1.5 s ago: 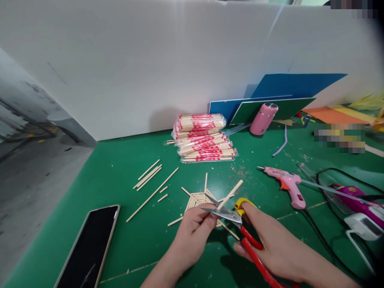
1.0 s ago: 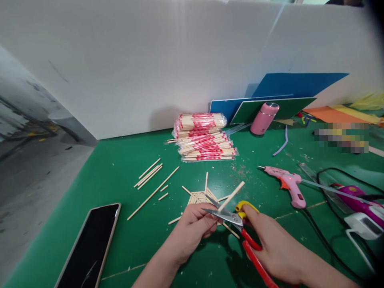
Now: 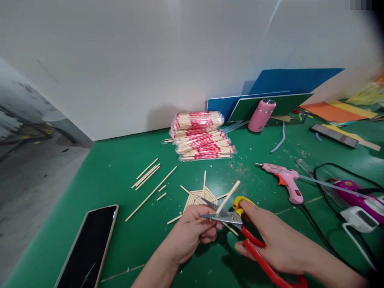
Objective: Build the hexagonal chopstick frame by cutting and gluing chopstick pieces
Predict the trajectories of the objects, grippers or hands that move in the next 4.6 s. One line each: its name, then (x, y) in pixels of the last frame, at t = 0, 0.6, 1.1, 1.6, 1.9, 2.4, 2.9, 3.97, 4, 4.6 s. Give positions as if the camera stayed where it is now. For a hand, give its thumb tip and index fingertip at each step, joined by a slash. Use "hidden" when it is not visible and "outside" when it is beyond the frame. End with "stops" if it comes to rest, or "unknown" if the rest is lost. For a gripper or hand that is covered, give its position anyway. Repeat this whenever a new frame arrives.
scissors with red and yellow handles: (241, 223) (238, 218) (241, 222) (241, 223) (239, 219) (238, 209) (238, 212) (244, 234) (245, 234) (251, 225)
wooden chopstick: (221, 206) (220, 201) (222, 207) (220, 206) (220, 201) (224, 190) (232, 193) (247, 208) (248, 208) (254, 202)
left hand: (220, 218)/(219, 230) (216, 211)/(222, 218) (222, 218)/(218, 229) (219, 216)/(219, 226) (220, 209)/(220, 222) (228, 218)/(211, 182) (235, 204)/(234, 183) (245, 219)/(241, 199) (246, 218)/(242, 199) (256, 210)/(254, 194)
right hand: (241, 244)/(244, 226) (237, 237)/(240, 222) (241, 244)/(245, 224) (247, 239)/(245, 230) (243, 233)/(241, 224) (238, 219)/(241, 209) (240, 227)/(243, 216) (238, 263)/(232, 229) (238, 262)/(233, 229) (249, 238)/(248, 232)

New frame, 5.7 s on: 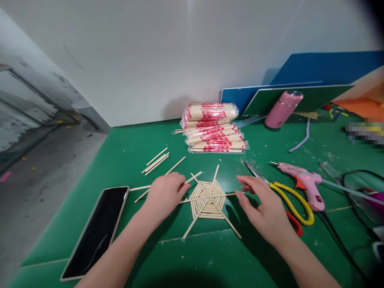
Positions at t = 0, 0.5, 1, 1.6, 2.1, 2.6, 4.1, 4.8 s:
wooden chopstick: (148, 187) (165, 195) (184, 182) stops
short wooden chopstick piece: (191, 179) (225, 187) (228, 184) (227, 184) (215, 219) (211, 221) (215, 218) (216, 218)
left hand: (189, 185)/(183, 193) (196, 188)/(200, 177) (189, 160)/(193, 158) (185, 205)/(189, 200) (189, 208)/(192, 199) (199, 230)/(205, 229) (196, 235)/(208, 226) (197, 237)/(205, 227)
right hand: (239, 195)/(236, 180) (231, 195)/(225, 193) (235, 191)/(228, 185) (234, 192)/(228, 187) (228, 222)/(220, 219) (223, 225)/(218, 224) (229, 220)/(230, 217) (229, 220)/(230, 216)

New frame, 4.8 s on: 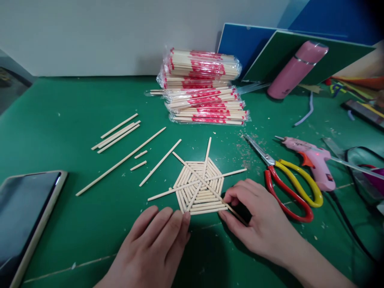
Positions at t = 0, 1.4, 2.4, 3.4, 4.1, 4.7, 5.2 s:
short wooden chopstick piece: (208, 210) (211, 210) (206, 213) (207, 212) (214, 222) (217, 243) (220, 252)
left hand: (180, 242)/(192, 224) (194, 209)/(216, 197) (194, 208)/(218, 198) (190, 209)/(220, 200) (203, 229)/(204, 223) (203, 255)/(205, 251) (208, 269)/(214, 254)
right hand: (227, 212)/(228, 207) (228, 213)/(227, 206) (229, 214)/(226, 218) (232, 216)/(228, 218) (230, 218)/(231, 222) (310, 166)/(313, 156) (312, 170)/(318, 172)

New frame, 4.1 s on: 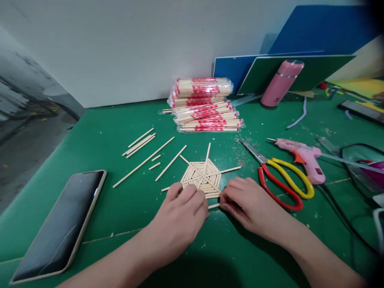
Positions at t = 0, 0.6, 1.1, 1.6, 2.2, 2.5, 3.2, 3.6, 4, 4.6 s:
pink hot glue gun: (304, 154) (304, 154) (305, 154) (273, 168) (254, 200) (248, 204) (249, 206) (247, 205) stops
short wooden chopstick piece: (212, 206) (215, 225) (217, 230) (215, 226) (210, 229) stops
left hand: (203, 211)/(204, 208) (204, 233)/(206, 231) (207, 242)/(212, 232) (206, 240)/(213, 230) (188, 233)/(191, 220) (189, 232)/(191, 221) (190, 232)/(192, 221) stops
right hand: (224, 203)/(226, 207) (293, 159)/(296, 152) (305, 166)/(313, 168) (281, 186)/(273, 185) (259, 230)/(250, 215) (250, 230)/(241, 217) (249, 232)/(242, 218) (249, 232)/(240, 212) (247, 230)/(237, 207) (247, 228)/(237, 206)

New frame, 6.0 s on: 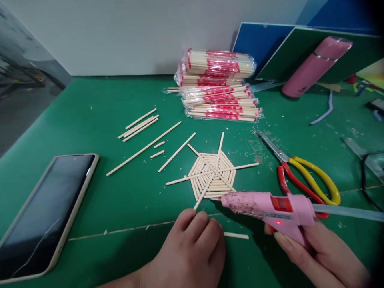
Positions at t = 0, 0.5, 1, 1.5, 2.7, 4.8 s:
pink hot glue gun: (278, 210) (270, 209) (286, 212) (277, 212) (304, 216) hidden
left hand: (220, 239)/(222, 237) (219, 239)/(222, 238) (220, 237)/(224, 237) (218, 236)/(225, 234) (220, 236)/(226, 231) (220, 234)/(225, 230)
right hand: (276, 238)/(268, 224) (272, 239)/(262, 217) (284, 242)/(276, 228) (279, 242)/(270, 222) (303, 246)/(294, 231) unknown

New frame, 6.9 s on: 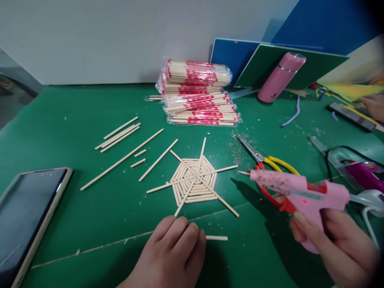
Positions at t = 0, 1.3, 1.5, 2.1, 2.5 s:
pink hot glue gun: (306, 195) (298, 154) stops
short wooden chopstick piece: (210, 238) (210, 204) (210, 203) stops
left hand: (199, 240)/(206, 237) (203, 210)/(203, 212) (201, 212)/(203, 216) (196, 208)/(202, 210) (197, 207)/(196, 215)
right hand: (294, 216)/(296, 222) (252, 182)/(248, 169) (248, 187)/(242, 174) (236, 203)/(225, 191) (232, 206)/(222, 194)

